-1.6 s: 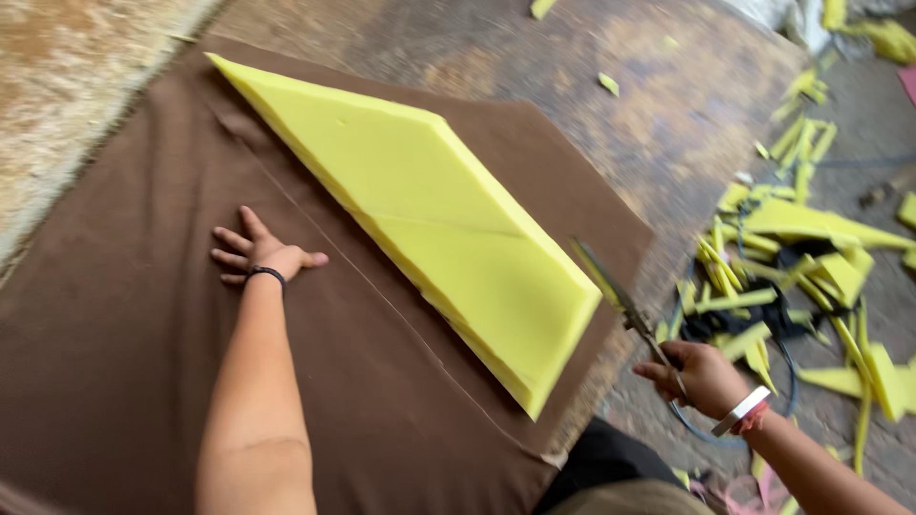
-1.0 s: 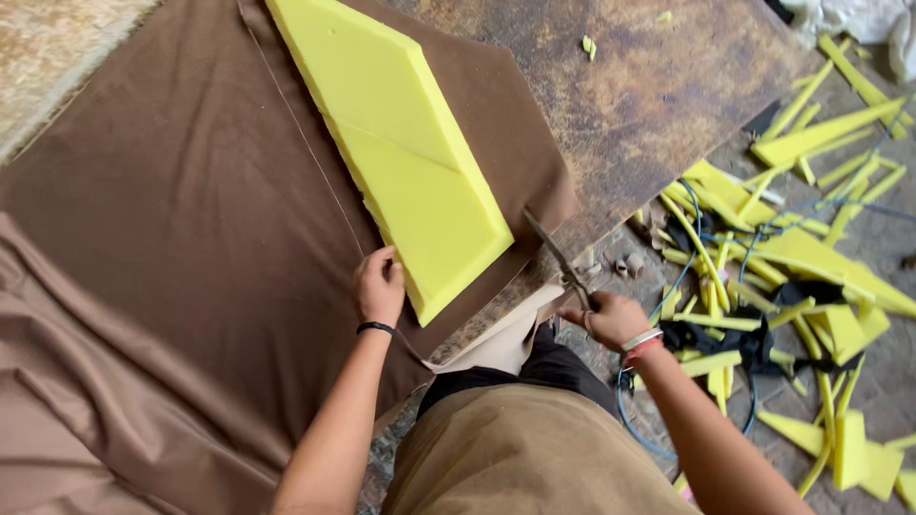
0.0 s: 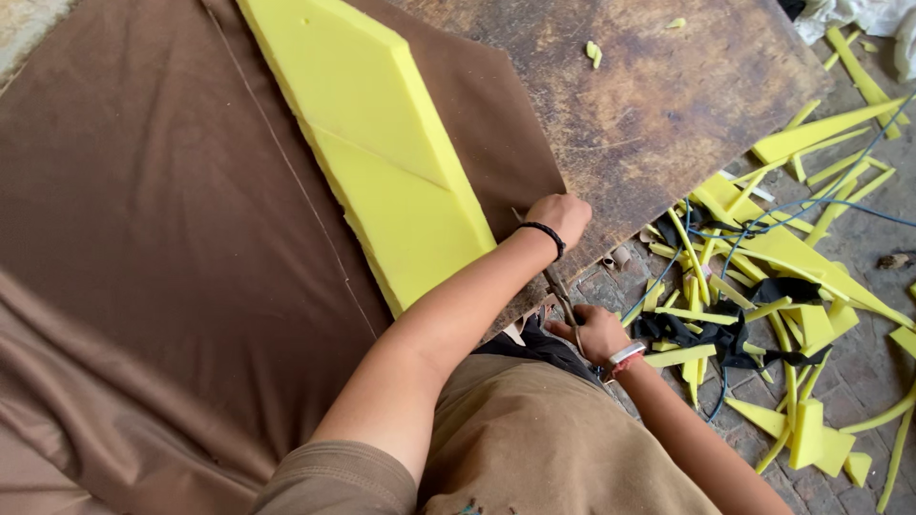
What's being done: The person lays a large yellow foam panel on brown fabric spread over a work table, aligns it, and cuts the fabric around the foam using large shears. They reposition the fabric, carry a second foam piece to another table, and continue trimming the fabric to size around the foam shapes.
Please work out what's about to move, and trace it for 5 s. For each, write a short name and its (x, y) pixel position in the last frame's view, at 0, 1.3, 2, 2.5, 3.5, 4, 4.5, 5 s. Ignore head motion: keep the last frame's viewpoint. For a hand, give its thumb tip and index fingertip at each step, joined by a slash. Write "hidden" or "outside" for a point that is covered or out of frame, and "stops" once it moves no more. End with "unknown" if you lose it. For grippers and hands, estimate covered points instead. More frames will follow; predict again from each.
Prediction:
large metal shears: (558, 289) (498, 184) (466, 124) (447, 91) (610, 64) (884, 26) outside (891, 47)
trapezoid brown fabric piece: (479, 143) (444, 118) (439, 136) stops
narrow brown fabric offcut: hidden (508, 124) (511, 84) (512, 52) (691, 90) (896, 78) outside (792, 57)
left hand: (568, 220)/(569, 224) (598, 202)/(591, 198) (619, 173)/(614, 166) (637, 149)/(637, 140) (707, 86)/(694, 88) (687, 125)/(675, 121) (594, 186)/(582, 182) (613, 174)/(609, 169)
right hand: (550, 325)/(572, 331) (506, 225)/(513, 239) (451, 155)/(475, 177) (428, 114)/(457, 137) (629, 139)/(629, 155) (836, 114)/(832, 141) outside (839, 99)/(832, 124)

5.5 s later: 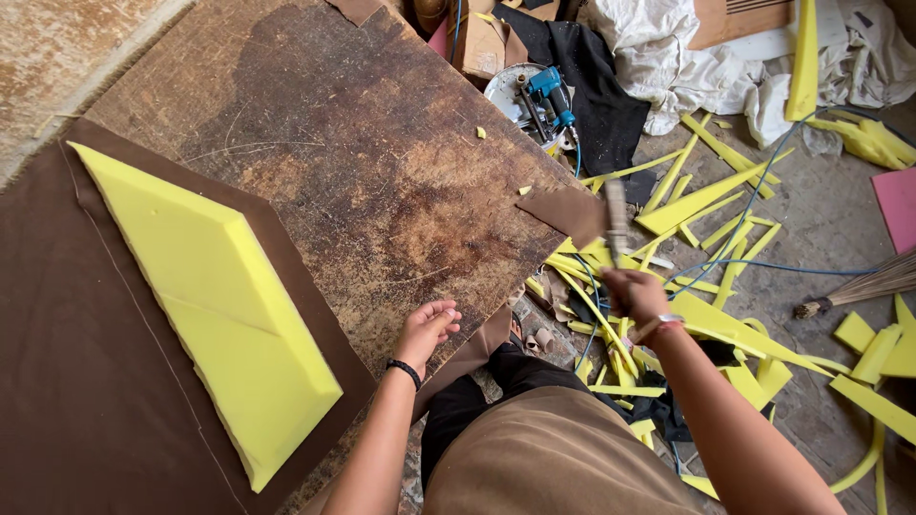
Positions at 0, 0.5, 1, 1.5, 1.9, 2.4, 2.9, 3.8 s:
large metal shears: (617, 236) (572, 242) (579, 243) (577, 237) (585, 237) (577, 234) (569, 219) (561, 242)
narrow brown fabric offcut: (570, 215) (590, 242) hidden hidden hidden hidden hidden hidden
left hand: (450, 312)/(455, 306) (428, 328)/(432, 321) (446, 321)/(450, 315) (455, 317)/(459, 311) (476, 311)/(476, 304) (495, 213)/(480, 182) (490, 214)/(477, 183) unknown
right hand: (603, 269)/(604, 282) (563, 268)/(570, 285) (567, 267)/(581, 292) (567, 268)/(583, 282) (579, 266)/(600, 276) (570, 259)/(593, 275) (560, 240)/(582, 254) (580, 261)/(562, 283)

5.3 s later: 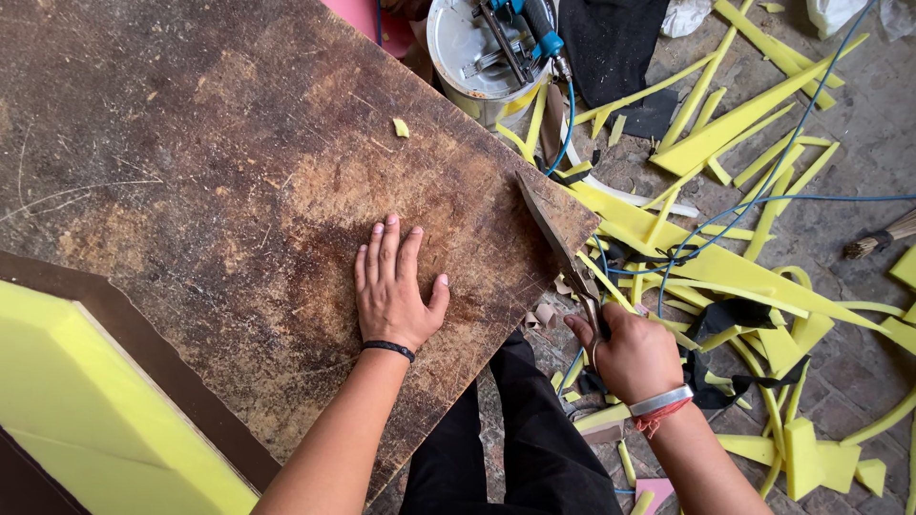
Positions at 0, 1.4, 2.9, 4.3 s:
large metal shears: (578, 278) (505, 254) (356, 303) (356, 303)
large trapezoid yellow foam panel: (93, 415) (93, 415) (4, 500) outside
trapezoid brown fabric piece: (172, 372) (172, 372) (172, 372) (102, 435)
left hand: (438, 276)/(413, 224) (429, 281)/(403, 228) outside outside
right hand: (569, 322)/(608, 337) (515, 320)/(534, 288) outside (452, 505)/(486, 514)

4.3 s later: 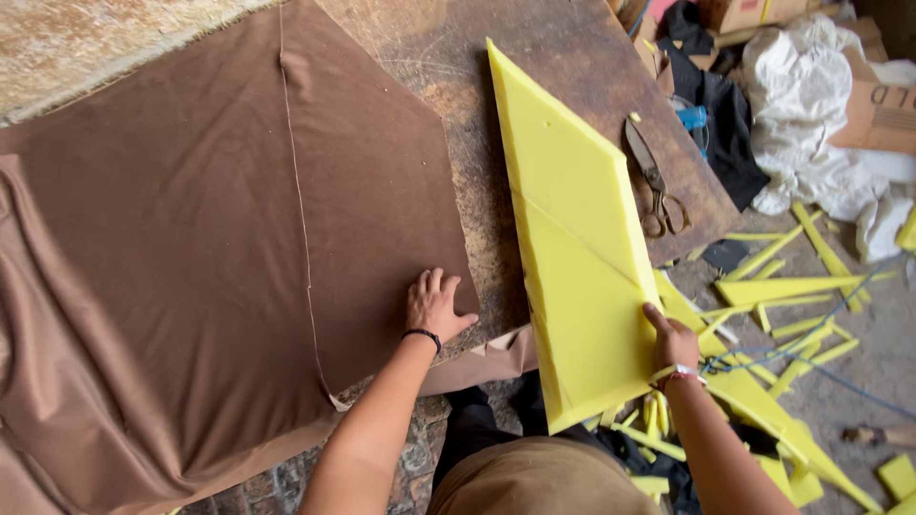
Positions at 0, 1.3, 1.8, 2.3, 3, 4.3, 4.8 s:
large trapezoid yellow foam panel: (575, 243) (512, 302) (512, 302) (512, 302) (512, 302) hidden hidden
trapezoid brown fabric piece: (375, 207) (413, 136) (445, 119) (476, 192) (500, 228) (503, 245) (490, 223)
left hand: (468, 317)/(453, 280) (495, 227)/(496, 214) (402, 209)/(397, 208) (501, 311)/(507, 300) (506, 389)/(516, 376) (504, 419)/(516, 417) (514, 396)/(522, 366)
right hand: (649, 308)/(652, 338) (497, 179)/(488, 191) (543, 97)/(536, 91) (593, 192)/(588, 186) (623, 243)/(621, 240) (614, 283)/(608, 283) (595, 278)/(597, 263)

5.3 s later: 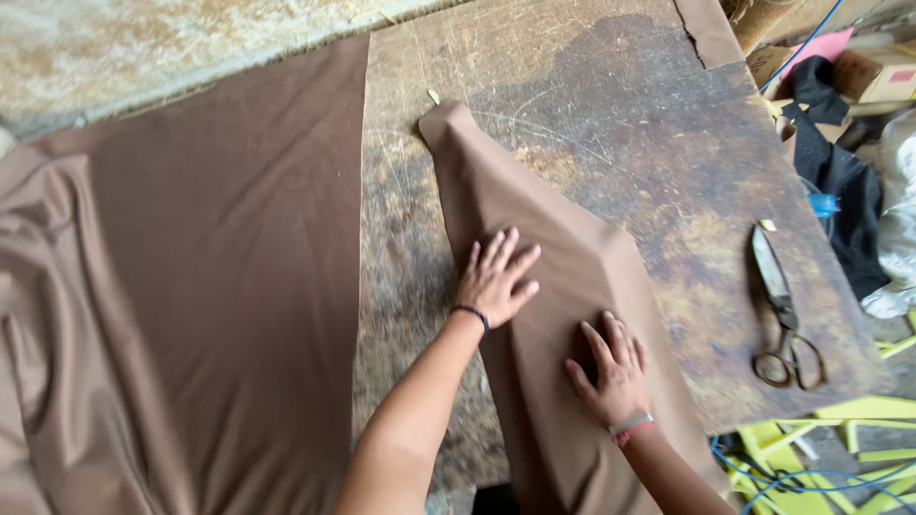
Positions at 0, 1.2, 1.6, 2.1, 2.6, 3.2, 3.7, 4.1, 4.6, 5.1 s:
large trapezoid yellow foam panel: hidden (574, 400) outside outside outside hidden hidden hidden hidden hidden
trapezoid brown fabric piece: (558, 308) (560, 329) (553, 400) outside outside outside stops
left hand: (536, 285)/(537, 246) (558, 485)/(519, 453) outside outside outside outside outside outside outside outside
right hand: (572, 365)/(587, 325) (586, 393)/(618, 344) (611, 422)/(627, 415) outside outside outside outside outside outside outside

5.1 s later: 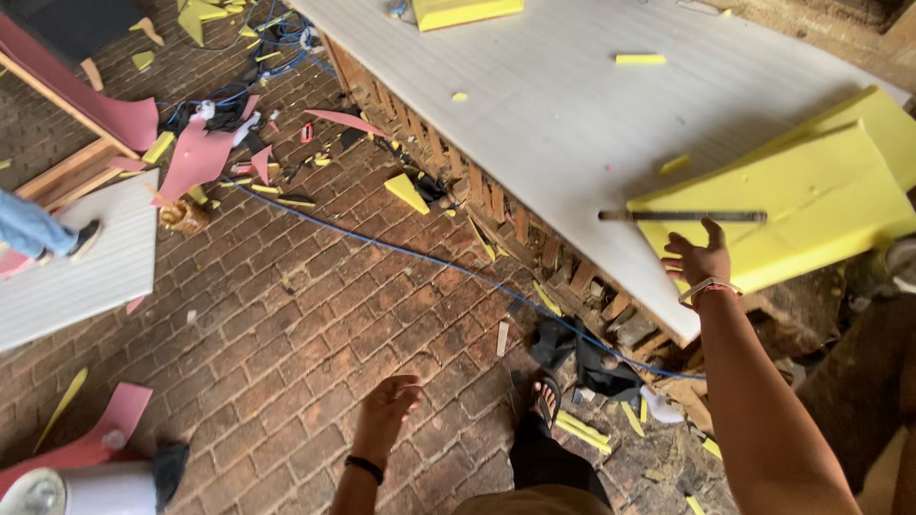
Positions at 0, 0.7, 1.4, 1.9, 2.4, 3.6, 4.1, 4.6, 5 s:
long dark metal blade: (683, 216) (660, 179) (600, 140) stops
rectangular yellow foam panel: (773, 207) (773, 207) (763, 275) (713, 227) (622, 199) (673, 225) stops
rectangular yellow foam panel: (866, 117) (866, 117) (866, 117) (885, 180) (824, 200) outside outside hidden outside
left hand: (414, 388)/(416, 380) (510, 202)/(514, 207) (620, 235)/(626, 225) (647, 202)/(615, 226) (569, 189)/(550, 219) outside outside outside outside
right hand: (670, 235)/(695, 221) (628, 187)/(646, 178) (771, 337)/(771, 359) (784, 291)/(792, 316) (786, 231)/(789, 251) outside outside outside outside

